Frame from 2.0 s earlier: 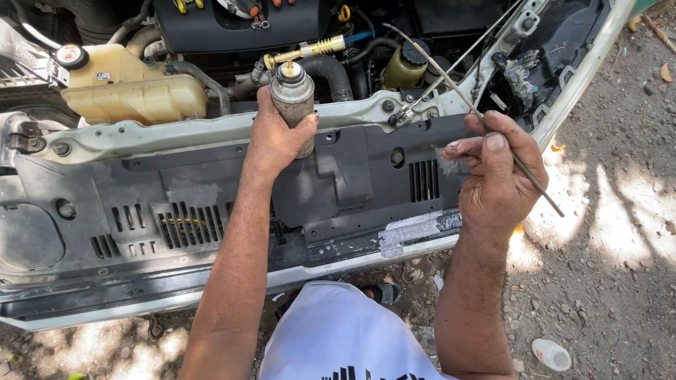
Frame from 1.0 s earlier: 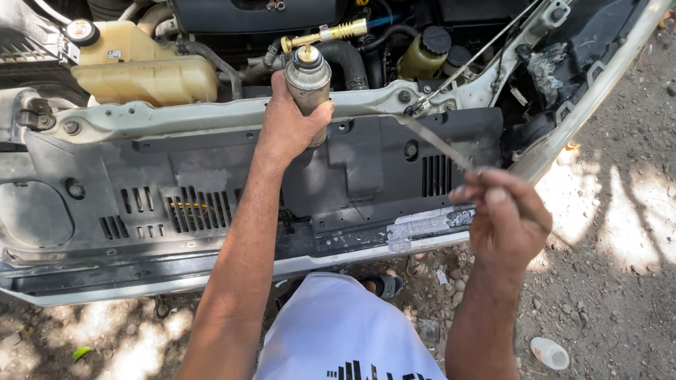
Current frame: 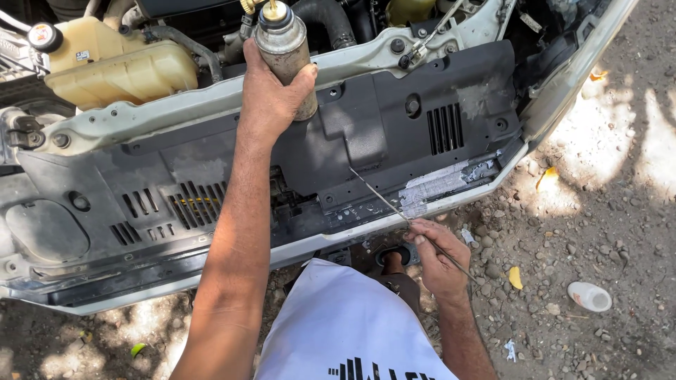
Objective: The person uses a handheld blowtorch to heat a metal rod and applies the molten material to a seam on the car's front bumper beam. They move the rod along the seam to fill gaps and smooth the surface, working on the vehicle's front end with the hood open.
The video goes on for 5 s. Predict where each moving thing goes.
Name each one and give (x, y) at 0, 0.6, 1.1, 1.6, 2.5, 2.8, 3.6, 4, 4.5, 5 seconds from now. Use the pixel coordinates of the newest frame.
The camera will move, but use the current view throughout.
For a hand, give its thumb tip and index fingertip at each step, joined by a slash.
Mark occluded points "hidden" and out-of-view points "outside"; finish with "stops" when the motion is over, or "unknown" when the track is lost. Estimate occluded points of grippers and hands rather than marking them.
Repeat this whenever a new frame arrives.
thin metal rod: (413, 225) (391, 228) (388, 236) (382, 236) (381, 236) (379, 238) (375, 238) (375, 240) (371, 241) (362, 239)
gas canister blowtorch with brass nozzle: (286, 55) (286, 42) (292, 43) (297, 39) stops
left hand: (314, 72)/(277, 37) (316, 70)/(283, 32) (319, 67)/(286, 27) (323, 64)/(290, 24) stops
right hand: (420, 239)/(414, 229) (395, 243)/(394, 230) (389, 247)/(389, 239) (382, 248)/(382, 237) (382, 250)/(380, 239) (380, 249)/(378, 238) (376, 250)/(374, 239) (375, 250)/(373, 240) (373, 250)/(370, 240) (361, 247)/(359, 237)

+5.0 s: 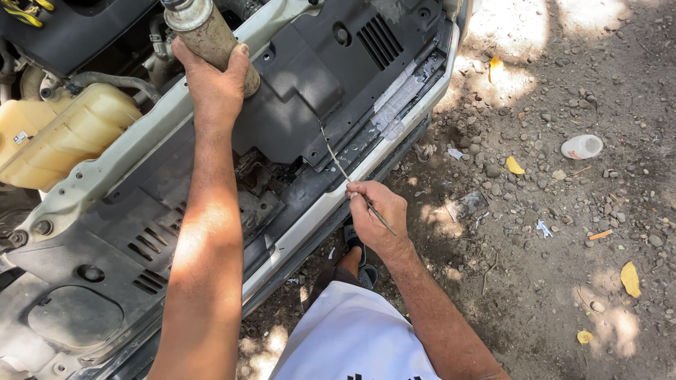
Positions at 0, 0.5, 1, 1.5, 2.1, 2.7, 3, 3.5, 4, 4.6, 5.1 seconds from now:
thin metal rod: (354, 186) (350, 188) (349, 189) (368, 200) (357, 189) (361, 189) (364, 188) (358, 188) (354, 189) (360, 186) (354, 188)

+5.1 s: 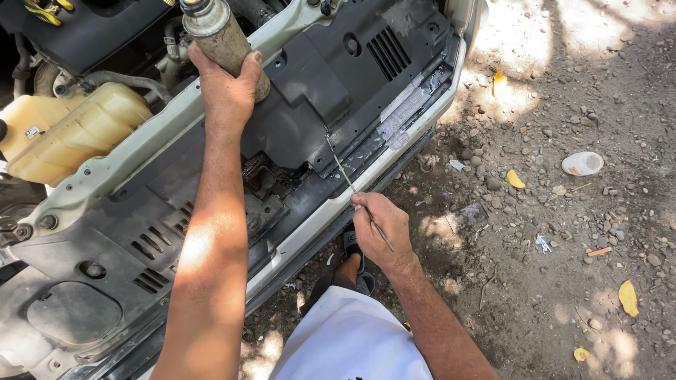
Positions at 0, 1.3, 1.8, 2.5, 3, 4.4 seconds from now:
thin metal rod: (357, 195) (362, 194) (356, 194) (385, 183) (441, 41) outside
gas canister blowtorch with brass nozzle: (221, 40) (218, 41) (216, 40) (214, 39) (226, 54) (233, 56)
left hand: (256, 57)/(206, 32) (254, 58)/(202, 33) (252, 58)/(203, 32) (249, 54)/(197, 31) (260, 70)/(205, 43) (268, 68)/(218, 50)
right hand: (362, 205)/(357, 196) (365, 203)/(359, 194) (361, 207)/(356, 201) (386, 188)/(374, 182) (432, 46)/(422, 18) outside

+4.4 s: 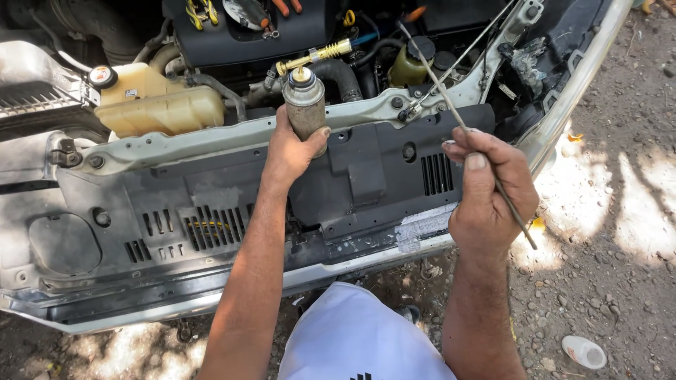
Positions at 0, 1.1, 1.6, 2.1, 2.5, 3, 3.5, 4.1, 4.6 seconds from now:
thin metal rod: (467, 134) (466, 123) (469, 128) (467, 130) (465, 131) (457, 134) (458, 136) (505, 143) (489, 152)
left hand: (327, 131)/(298, 100) (327, 133)/(298, 102) (326, 132)/(298, 101) (326, 132)/(298, 103) (327, 132)/(298, 103) (328, 130)/(300, 102) (331, 135)/(298, 102) outside/(569, 364) outside
right hand: (483, 156)/(475, 135) (478, 144)/(469, 127) (479, 147)/(472, 129) (477, 150)/(470, 131) (475, 149)/(467, 132) (469, 154)/(461, 135) (470, 156)/(462, 136) (513, 164)/(505, 150) (498, 163)/(492, 143)

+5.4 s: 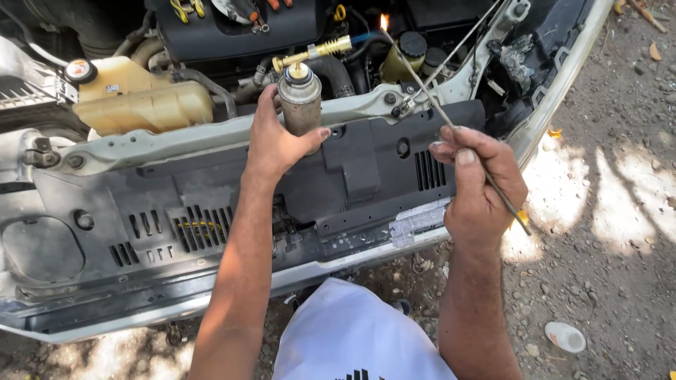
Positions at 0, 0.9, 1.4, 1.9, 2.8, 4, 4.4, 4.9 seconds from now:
thin metal rod: (455, 131) (451, 127) (450, 125) (444, 124) (382, 267) (376, 267) stops
left hand: (326, 131)/(277, 81) (323, 133)/(298, 102) (323, 130)/(298, 101) (324, 129)/(300, 102) stops
right hand: (469, 150)/(461, 131) (465, 147)/(456, 128) (464, 143)/(454, 125) (458, 145)/(450, 127) (384, 277)/(381, 266) (378, 275)/(375, 266) stops

